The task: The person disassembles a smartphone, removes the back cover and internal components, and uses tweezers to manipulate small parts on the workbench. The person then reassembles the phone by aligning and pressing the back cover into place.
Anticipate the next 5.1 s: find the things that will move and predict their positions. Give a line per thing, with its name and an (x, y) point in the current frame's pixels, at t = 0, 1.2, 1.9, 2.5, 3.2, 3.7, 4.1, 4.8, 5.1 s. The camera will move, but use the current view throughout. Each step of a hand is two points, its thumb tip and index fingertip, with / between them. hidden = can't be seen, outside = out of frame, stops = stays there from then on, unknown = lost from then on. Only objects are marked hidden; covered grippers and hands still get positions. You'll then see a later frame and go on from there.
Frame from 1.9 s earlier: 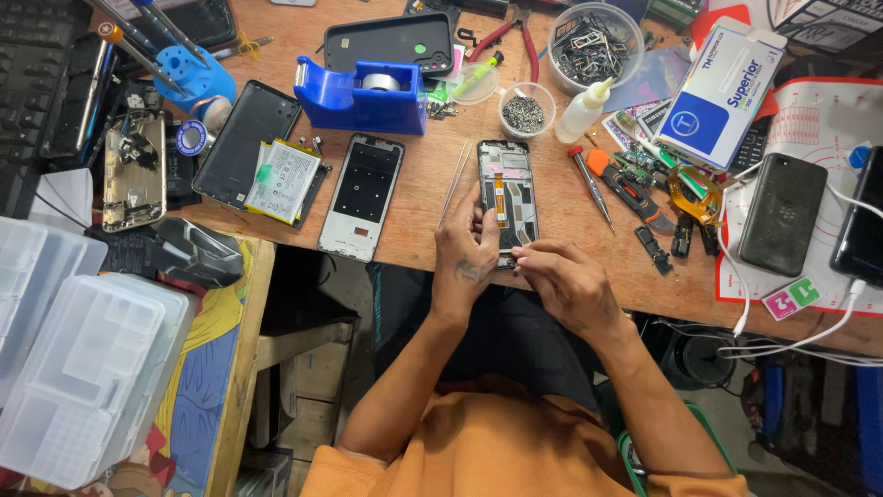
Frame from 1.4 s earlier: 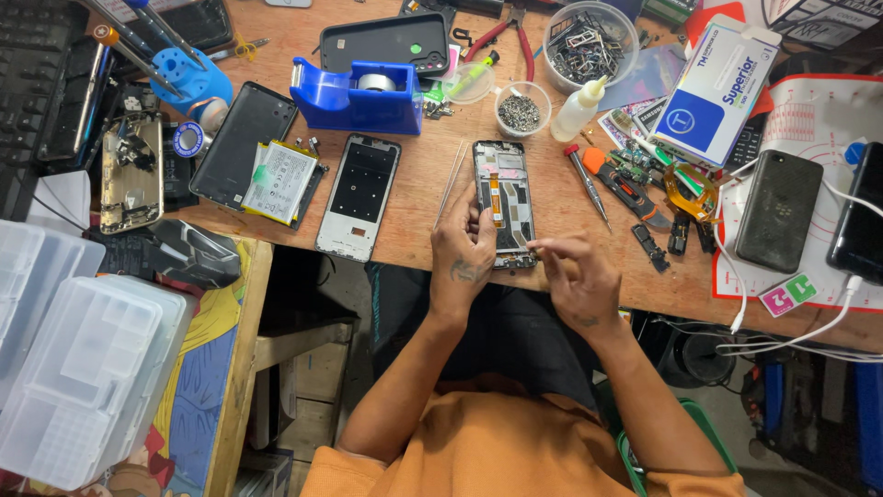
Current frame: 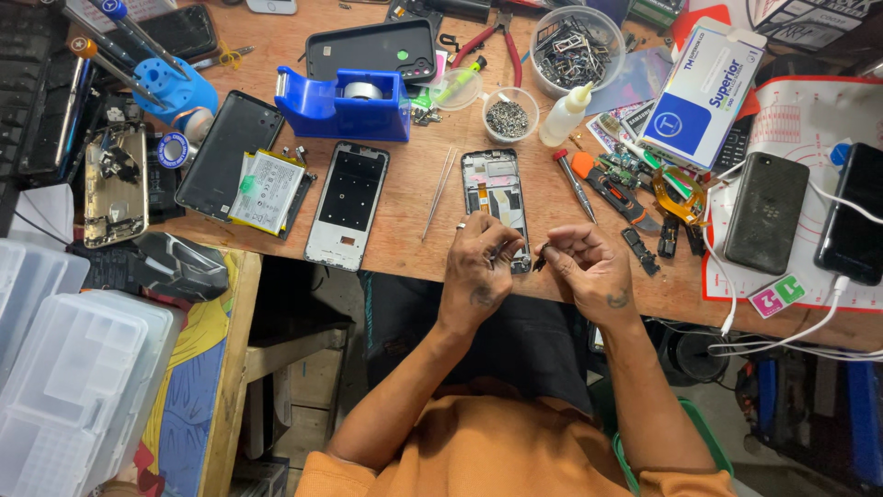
black and silver phone midframe: (495, 204) (498, 211) (497, 226) (493, 214) (481, 221) (487, 226) (478, 211) (488, 210) (490, 207)
left hand: (520, 241)/(518, 240) (492, 247)/(465, 202) (485, 228)/(477, 196) (480, 224)/(472, 191) (449, 224)/(499, 207) (460, 223)/(501, 216) (454, 218)/(490, 196) (485, 226)/(476, 176) (498, 240)/(469, 172)
right hand: (549, 252)/(552, 238) (526, 240)/(531, 216) (542, 243)/(537, 228) (533, 250)/(543, 228) (517, 260)/(531, 232) (511, 229)/(512, 219) (488, 290)/(512, 239) (497, 286)/(501, 246) (507, 279)/(504, 243)

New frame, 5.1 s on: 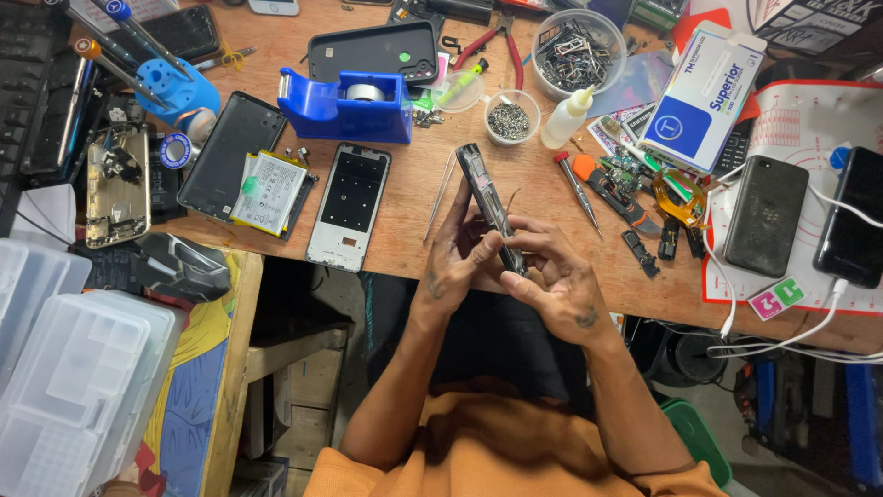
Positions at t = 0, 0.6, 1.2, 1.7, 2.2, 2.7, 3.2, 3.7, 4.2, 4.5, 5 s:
black and silver phone midframe: (491, 208) (497, 209) (499, 207) (497, 206) (493, 203) (491, 203) (506, 200) (518, 196) (520, 197) stops
phone display panel with orange flex cable: hidden hidden hidden hidden hidden hidden (490, 190) (496, 188) (491, 207) (479, 205) (461, 201)
left hand: (500, 241)/(470, 173) (509, 259)/(476, 171) (512, 256)/(476, 167) (508, 262)/(472, 167) (510, 255)/(455, 174) (508, 256)/(457, 176) (510, 247)/(467, 173) (521, 236)/(478, 174) (498, 232)/(484, 171) (482, 222)/(483, 185) (442, 204)/(467, 210)
right hand: (508, 280)/(506, 244) (518, 275)/(507, 250) (523, 273)/(512, 243) (516, 274)/(507, 245) (519, 274)/(512, 241) (510, 267)/(508, 242) (524, 256)/(513, 244) (532, 250)/(520, 246) (550, 240)/(533, 240) (560, 234)/(538, 231) (553, 234)/(536, 222)

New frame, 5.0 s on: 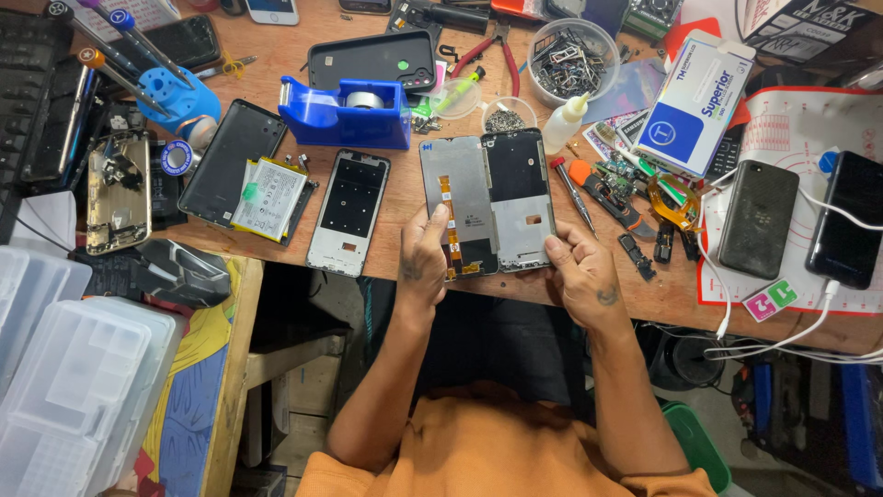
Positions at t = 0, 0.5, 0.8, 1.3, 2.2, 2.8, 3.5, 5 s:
black and silver phone midframe: (520, 199) (517, 204) (518, 200) (533, 219) (522, 222) (538, 224) (512, 238) (560, 262)
phone display panel with orange flex cable: (458, 207) (460, 212) (456, 208) (472, 214) (460, 224) (459, 226) (430, 227) outside
left hand: (439, 211)/(465, 216) (445, 208)/(470, 222) (444, 211)/(469, 221) (479, 250)/(484, 251) (472, 259)/(477, 258) (452, 259)/(460, 252) (437, 256)/(445, 253) (616, 320)/(624, 320)
right hand: (549, 238)/(532, 227) (548, 241)/(527, 229) (549, 237)/(532, 225) (527, 249)/(546, 200) (522, 252)/(530, 203) (546, 253)/(555, 198) (529, 261)/(548, 228) outside

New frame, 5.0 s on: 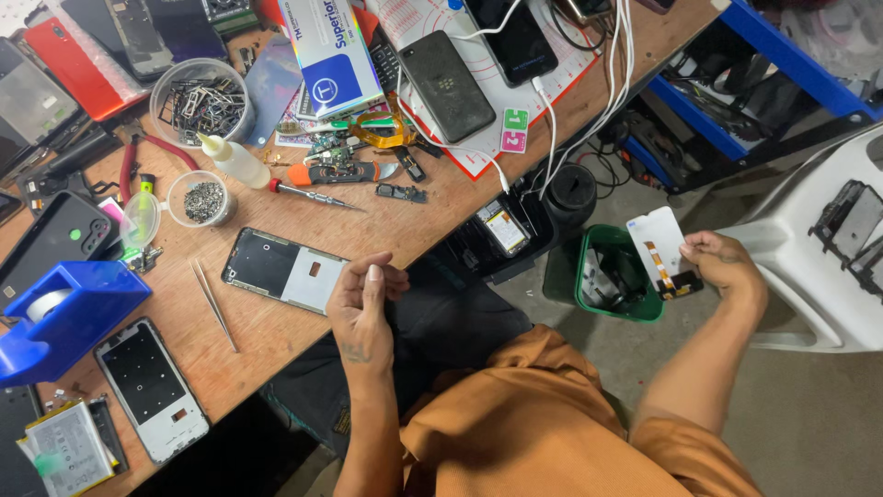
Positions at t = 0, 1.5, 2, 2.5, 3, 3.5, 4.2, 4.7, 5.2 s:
black and silver phone midframe: (287, 271) (259, 277) (272, 270) (279, 276) (283, 266) (240, 284) (241, 306) (244, 301) (236, 301)
metal tweezers: (214, 305) (214, 305) (214, 305) (214, 305) (162, 267) (307, 234) (299, 235) (360, 297) (362, 304)
left hand: (375, 266)/(388, 255) (242, 334)/(223, 321) (310, 300)/(234, 252) (313, 288)/(252, 255) (316, 291)/(255, 247) (289, 301)/(200, 289) (265, 307)/(215, 300) (279, 304)/(257, 281) (288, 292)/(255, 280)
right hand: (680, 249)/(680, 244) (306, 292)/(260, 234) (321, 164)/(310, 151) (191, 277)/(166, 284) (169, 254)/(172, 247) (276, 247)/(280, 238) (272, 251)/(261, 240) (336, 300)/(351, 297) (334, 301)/(348, 305)

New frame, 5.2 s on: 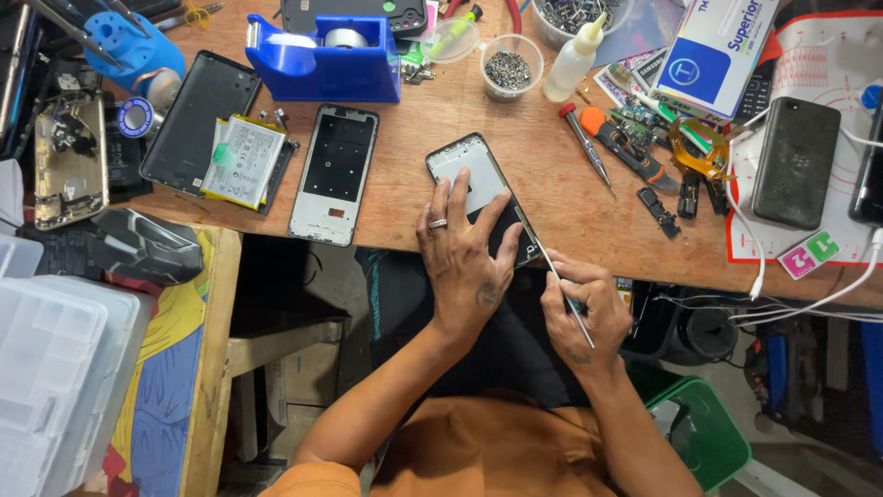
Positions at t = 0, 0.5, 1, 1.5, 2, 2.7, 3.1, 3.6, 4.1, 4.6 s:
metal tweezers: (563, 293) (554, 283) (561, 282) (545, 261) (542, 261) (576, 285) (577, 282) (564, 282) (564, 284) (553, 283)
right hand: (549, 270)/(565, 287) (541, 263)/(555, 278) (548, 261)/(567, 281) (537, 246)/(551, 261) (536, 241)/(551, 261) (564, 264)/(584, 278) (567, 259)/(583, 275) (555, 260)/(569, 280) (555, 264)/(573, 284) (543, 263)/(556, 280)

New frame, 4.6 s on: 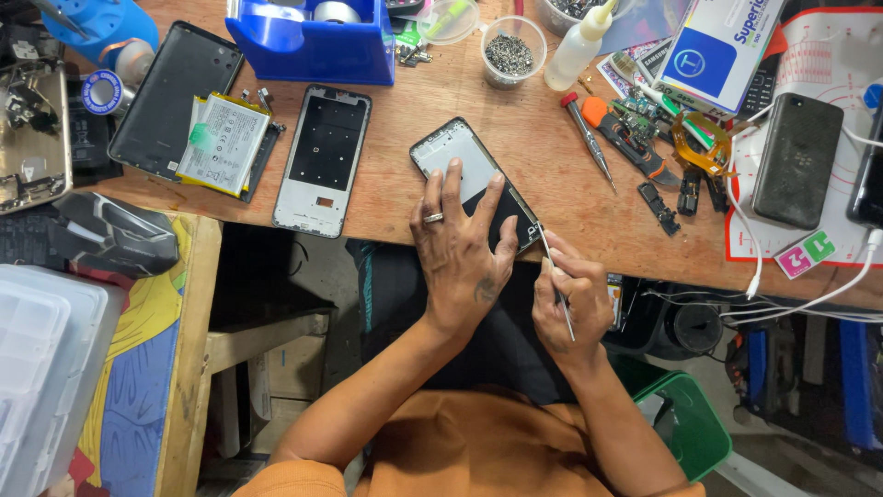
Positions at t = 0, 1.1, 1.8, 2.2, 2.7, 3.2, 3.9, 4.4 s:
metal tweezers: (556, 282) (573, 281) (568, 268) (572, 277) (611, 269) (590, 275) (584, 280) (570, 277)
left hand: (512, 224)/(497, 177) (511, 223)/(496, 176) (511, 226)/(496, 175) (510, 226)/(496, 178) (551, 250)/(553, 216) (542, 246)/(522, 240) (535, 246)/(524, 214) (534, 246)/(524, 217)
right hand: (540, 259)/(553, 277) (556, 251)/(572, 271) (549, 244)/(567, 266) (554, 250)/(571, 268) (591, 257)/(608, 261) (570, 255)/(586, 263) (566, 250)/(581, 264) (552, 246)/(568, 266)

